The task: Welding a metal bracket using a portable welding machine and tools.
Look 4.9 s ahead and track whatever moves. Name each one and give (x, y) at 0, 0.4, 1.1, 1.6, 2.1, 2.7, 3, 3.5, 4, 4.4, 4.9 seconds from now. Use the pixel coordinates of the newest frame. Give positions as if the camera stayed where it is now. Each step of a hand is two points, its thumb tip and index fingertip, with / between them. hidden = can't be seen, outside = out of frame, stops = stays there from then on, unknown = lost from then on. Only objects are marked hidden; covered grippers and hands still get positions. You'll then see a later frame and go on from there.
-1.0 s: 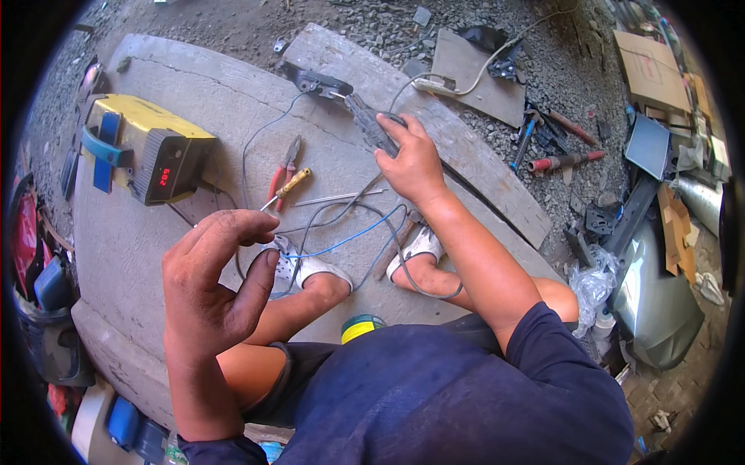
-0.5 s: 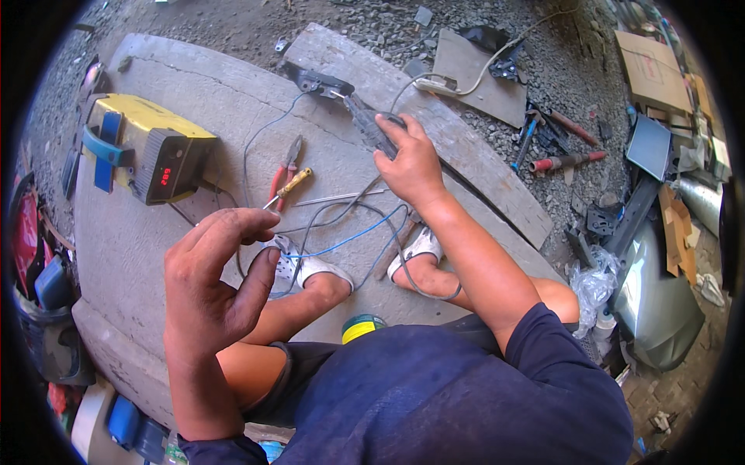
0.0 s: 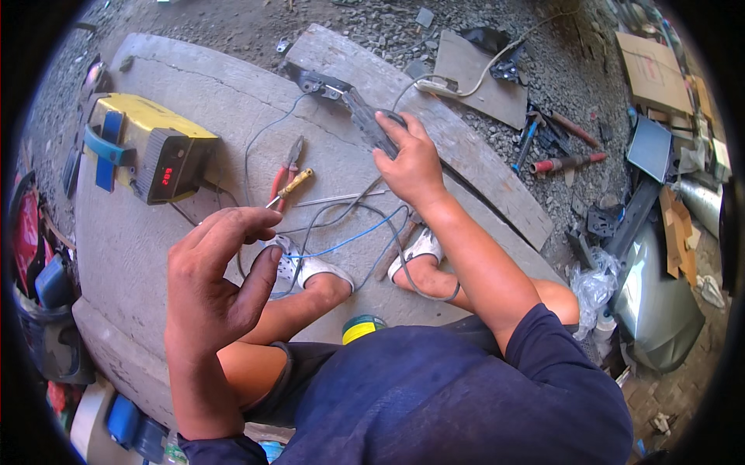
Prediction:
black welding electrode holder: (371, 124) (351, 113) (348, 111) (346, 107) (345, 105) (372, 109) (380, 123) (379, 130) (352, 115) (368, 116) (380, 133)
right hand: (378, 149)/(381, 114) (361, 138)/(360, 104) (360, 135)/(359, 102) (360, 129)/(354, 98) (360, 126)/(353, 97) (380, 133)/(383, 97) (391, 148)/(392, 114) (388, 152)/(389, 118) (361, 139)/(360, 105) (374, 141)/(378, 106) (390, 156)/(392, 123)

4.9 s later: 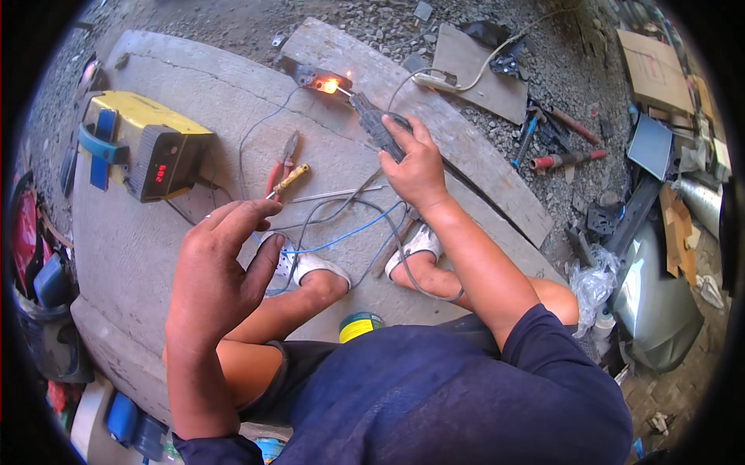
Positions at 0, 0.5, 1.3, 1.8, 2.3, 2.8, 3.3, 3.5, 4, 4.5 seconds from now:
black welding electrode holder: (376, 128) (374, 130) (374, 130) (379, 126) (385, 121) (398, 125) (400, 133) (404, 134) (393, 136) (241, 241)
left hand: (271, 239)/(274, 209) (273, 241)/(276, 207) (272, 239)/(275, 209) (275, 239)/(275, 208) (271, 236)/(276, 207) (275, 242)/(277, 208) (150, 415)/(181, 387) (150, 422)/(188, 414) (181, 445)/(213, 445) (275, 279)/(269, 252)
right hand: (385, 151)/(388, 117) (381, 155)/(384, 119) (381, 154)/(385, 120) (378, 151)/(381, 132) (386, 152)/(393, 113) (400, 156)/(411, 117) (403, 163)/(413, 126) (405, 164)/(415, 126) (395, 164)/(403, 129) (329, 255)/(315, 179)

